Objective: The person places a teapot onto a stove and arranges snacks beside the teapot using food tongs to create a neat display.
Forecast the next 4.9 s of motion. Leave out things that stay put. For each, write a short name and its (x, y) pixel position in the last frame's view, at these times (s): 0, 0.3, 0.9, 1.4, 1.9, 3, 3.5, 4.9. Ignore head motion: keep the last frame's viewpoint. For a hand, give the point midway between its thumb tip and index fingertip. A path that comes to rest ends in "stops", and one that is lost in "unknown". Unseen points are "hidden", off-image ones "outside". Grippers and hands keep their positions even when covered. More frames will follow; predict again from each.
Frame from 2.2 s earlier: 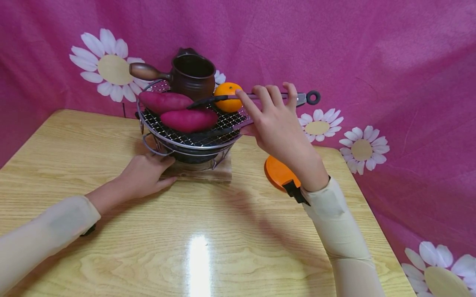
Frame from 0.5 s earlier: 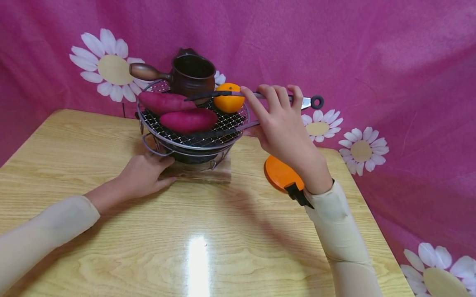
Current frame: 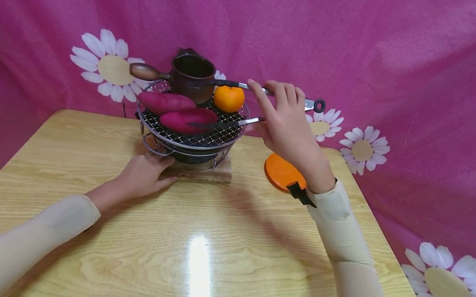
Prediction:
black-tipped metal food tongs: (254, 104) (260, 100) (278, 91) (297, 91) (303, 99) (296, 116) (291, 126) (266, 141)
right hand: (249, 107) (258, 103) (279, 96) (298, 93) (303, 101) (292, 115) (288, 122) (266, 138)

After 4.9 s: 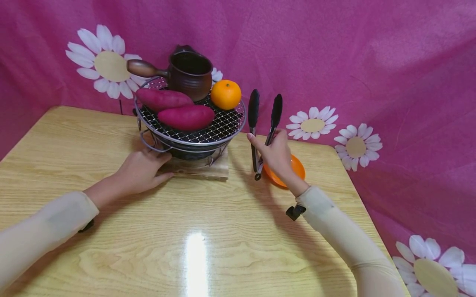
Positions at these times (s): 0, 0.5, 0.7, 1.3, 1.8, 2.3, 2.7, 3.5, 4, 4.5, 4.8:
black-tipped metal food tongs: (263, 138) (258, 143) (257, 145) (255, 149) (255, 149) (253, 153) (252, 155) (249, 159) stops
right hand: (263, 135) (258, 141) (257, 143) (256, 145) (257, 145) (257, 144) (256, 147) (252, 151) stops

